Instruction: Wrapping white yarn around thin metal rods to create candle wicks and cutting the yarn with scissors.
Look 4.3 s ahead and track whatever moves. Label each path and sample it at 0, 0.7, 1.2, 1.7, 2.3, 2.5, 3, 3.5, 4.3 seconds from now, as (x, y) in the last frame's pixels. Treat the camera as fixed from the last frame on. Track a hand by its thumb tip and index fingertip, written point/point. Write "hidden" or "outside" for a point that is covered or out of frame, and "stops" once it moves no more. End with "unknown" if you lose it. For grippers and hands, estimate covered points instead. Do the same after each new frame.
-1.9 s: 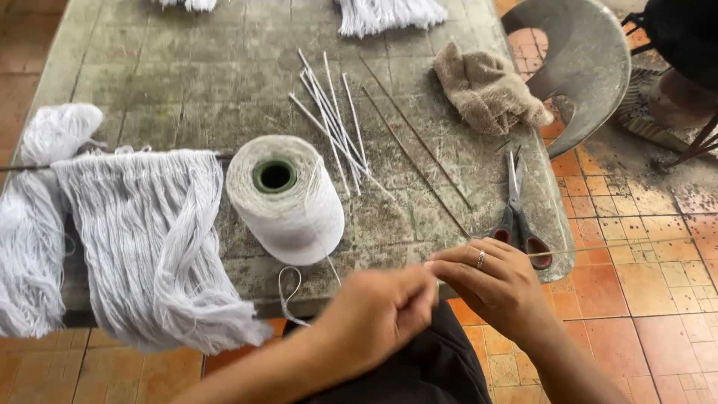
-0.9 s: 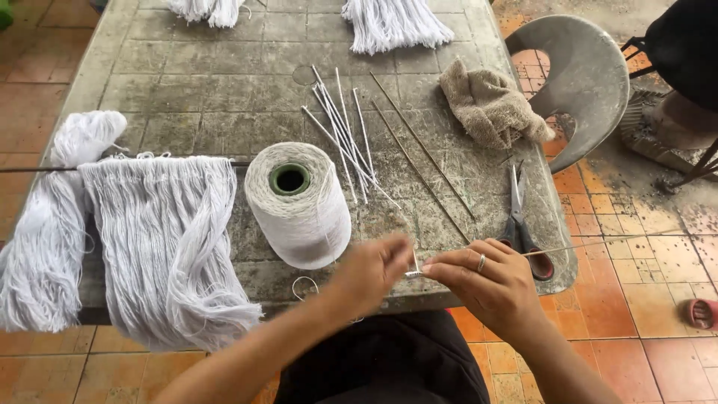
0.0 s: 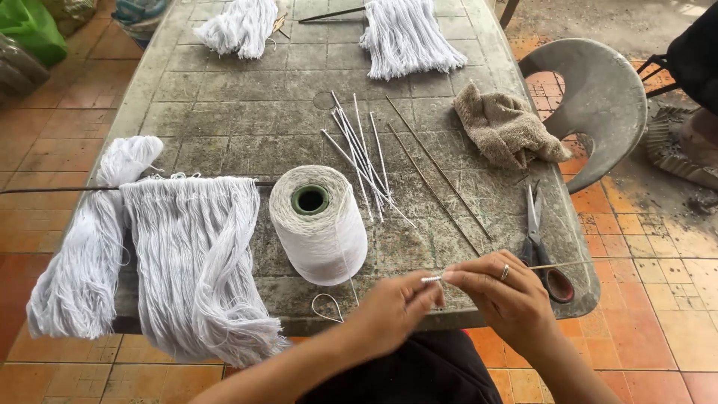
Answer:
white yarn strand: (330, 307) (367, 332) (367, 329) (337, 306) (339, 291) (346, 310) (356, 310) (359, 307) (364, 306)
left hand: (439, 292)/(436, 308) (422, 259)/(421, 273) (426, 260)/(427, 276) (432, 286)/(432, 301) (431, 278)/(425, 298) (433, 288)/(431, 303) (444, 303)/(442, 318) (446, 308)/(439, 322) (449, 315)/(439, 325)
right hand: (459, 281)/(446, 279) (447, 286)/(435, 283) (450, 284)/(441, 284) (451, 277)/(443, 274) (444, 289)/(435, 284) (451, 280)/(443, 278) (455, 277)/(448, 273) (455, 284)/(446, 282) (460, 280)/(456, 274)

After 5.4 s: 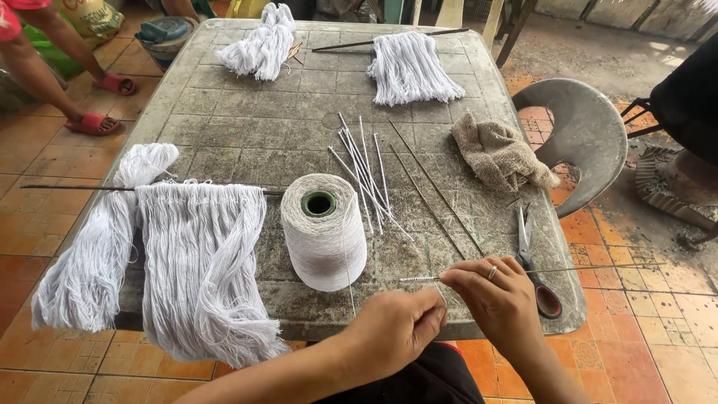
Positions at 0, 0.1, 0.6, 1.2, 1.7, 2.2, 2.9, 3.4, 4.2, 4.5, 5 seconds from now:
thin rod with yarn-wrapped end: (532, 272) (537, 272) (539, 272) (532, 268) (546, 270) (553, 276) (541, 272) (538, 273) (535, 269) (525, 271) (526, 270)
white yarn strand: (352, 303) (392, 360) (375, 344) (350, 300) (357, 325) (360, 345) (368, 341) (347, 279) (347, 302) (355, 342) (361, 343)
left hand: (438, 310)/(435, 320) (432, 291)/(428, 306) (438, 281)/(433, 295) (440, 291)/(446, 307) (447, 289)/(442, 305) (446, 291)/(442, 304) (449, 283)/(435, 298) (449, 294)/(436, 307) (448, 307)/(442, 311) (429, 256)/(431, 269) (432, 241)/(435, 257)
right hand: (449, 280)/(444, 277) (446, 286)/(440, 282) (450, 277)/(448, 272) (453, 278)/(451, 275) (462, 280)/(458, 279) (464, 280)/(458, 280) (457, 283)/(447, 278) (454, 286)/(448, 282) (460, 277)/(457, 268) (456, 287)/(454, 280) (455, 280)/(452, 277)

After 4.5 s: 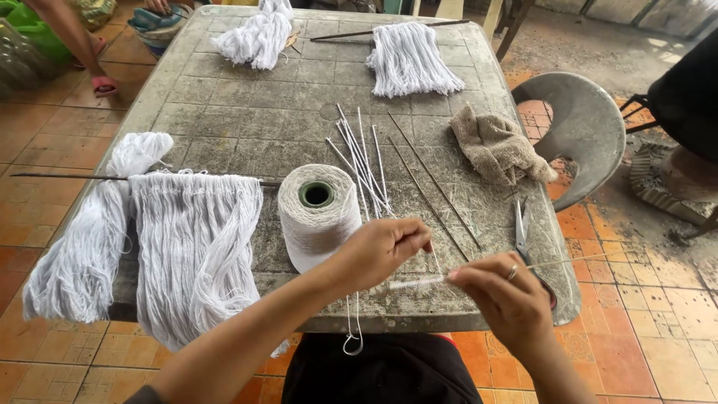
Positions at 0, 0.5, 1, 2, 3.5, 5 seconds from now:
thin rod with yarn-wrapped end: (525, 267) (526, 267) (510, 273) (517, 270) (459, 267) (441, 216)
white yarn strand: (353, 337) (359, 338) (365, 344) (340, 316) (369, 323) (396, 298)
left hand: (428, 252)/(430, 265) (432, 237)/(434, 253) (433, 248)/(425, 265) (438, 295)/(432, 301) (435, 316)/(436, 315) (442, 239)/(447, 238)
right hand: (455, 283)/(453, 276) (455, 276)/(451, 273) (443, 287)/(435, 285) (441, 268)/(441, 266) (435, 308)/(439, 307) (445, 253)/(436, 264)

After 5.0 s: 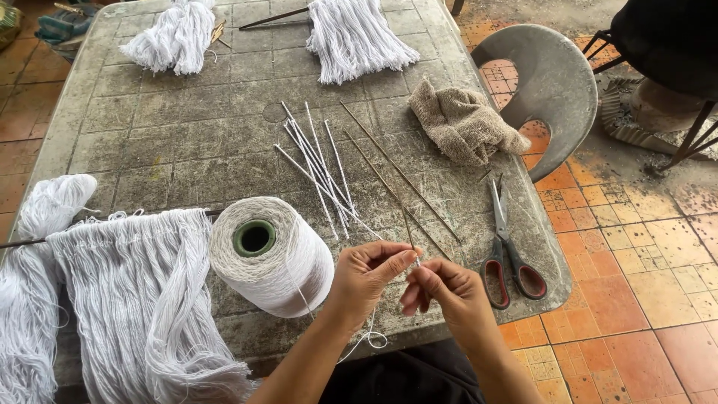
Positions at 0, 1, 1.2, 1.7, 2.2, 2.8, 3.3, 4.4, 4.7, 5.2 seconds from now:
thin rod with yarn-wrapped end: (408, 230) (404, 226) (384, 205) (372, 196) (388, 213) (384, 214) (386, 222) (378, 214) (374, 220) (369, 224)
white yarn strand: (371, 337) (372, 332) (372, 332) (370, 329) (368, 325) (366, 324) (353, 341) (371, 328) (364, 340) (362, 345)
left hand: (412, 259)/(419, 253) (408, 255)/(409, 250) (407, 256)/(407, 253) (413, 256)/(416, 257) (408, 257)/(410, 258) (403, 257)/(404, 258) (404, 261)/(407, 258) (405, 265)/(421, 262) (404, 271)/(405, 261) (404, 278)/(414, 273)
right hand: (419, 271)/(411, 285) (410, 269)/(413, 277) (410, 271)/(410, 274) (409, 272)/(407, 286) (404, 274)/(419, 276) (398, 279)/(409, 277) (405, 274)/(410, 275) (420, 276)/(411, 301) (421, 285)/(419, 313) (423, 292)/(428, 323)

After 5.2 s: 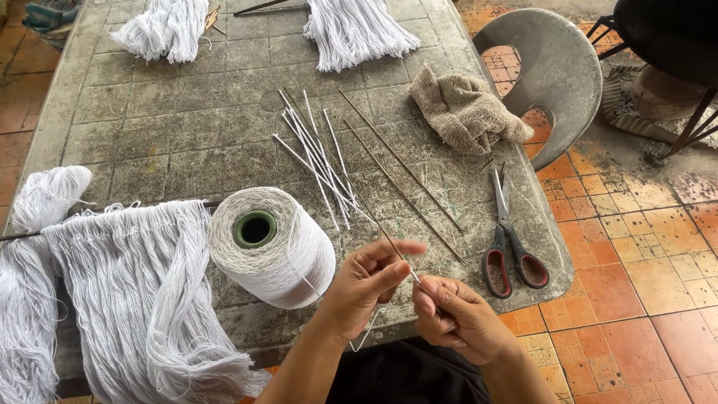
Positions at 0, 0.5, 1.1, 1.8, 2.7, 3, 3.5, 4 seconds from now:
thin rod with yarn-wrapped end: (370, 213) (367, 227) (371, 216) (385, 216) (372, 215) (377, 213) (377, 226) (373, 222)
white yarn strand: (363, 334) (365, 336) (368, 337) (366, 335) (376, 329) (378, 328) (383, 321) (383, 322)
left hand: (406, 267)/(416, 262) (409, 270)/(412, 272) (402, 257)/(415, 253) (406, 260)/(409, 257) (411, 265)/(400, 263) (407, 264)/(416, 263) (405, 262)/(392, 267) (398, 256)/(382, 266)
right hand: (425, 282)/(430, 312) (431, 286)/(437, 317) (429, 280)/(430, 309) (413, 277)/(413, 281) (418, 278)/(416, 304) (424, 277)/(428, 304) (419, 281)/(424, 310) (419, 282)/(426, 310)

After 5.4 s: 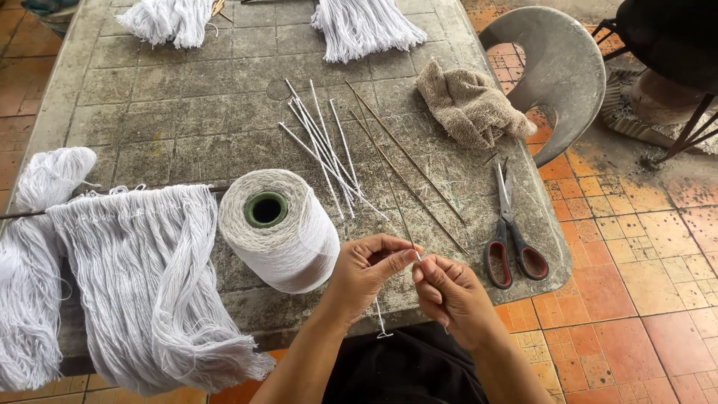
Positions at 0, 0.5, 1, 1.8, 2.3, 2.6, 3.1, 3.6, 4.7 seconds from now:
thin rod with yarn-wrapped end: (398, 208) (624, 184) (645, 226) (615, 176) (575, 225) (413, 224) (679, 212) (413, 255) (383, 227)
white yarn strand: (381, 320) (408, 269) (398, 338) (457, 210) (382, 364) (298, 343) (417, 293) (307, 342) (283, 335)
left hand: (414, 257)/(417, 251) (264, 308)/(267, 298) (228, 309)/(245, 292) (183, 156)/(201, 151) outside/(269, 374) (452, 353)/(448, 264) (271, 352)/(270, 353) (432, 302)/(434, 254) (402, 280)/(412, 270)
right hand: (427, 262)/(416, 281) (605, 220)/(586, 250) (646, 230)/(613, 238) (596, 215)/(583, 240) (549, 239)/(540, 270) (495, 284)/(487, 309) (679, 202)/(661, 221) (435, 280)/(436, 290) (416, 284)/(409, 303)

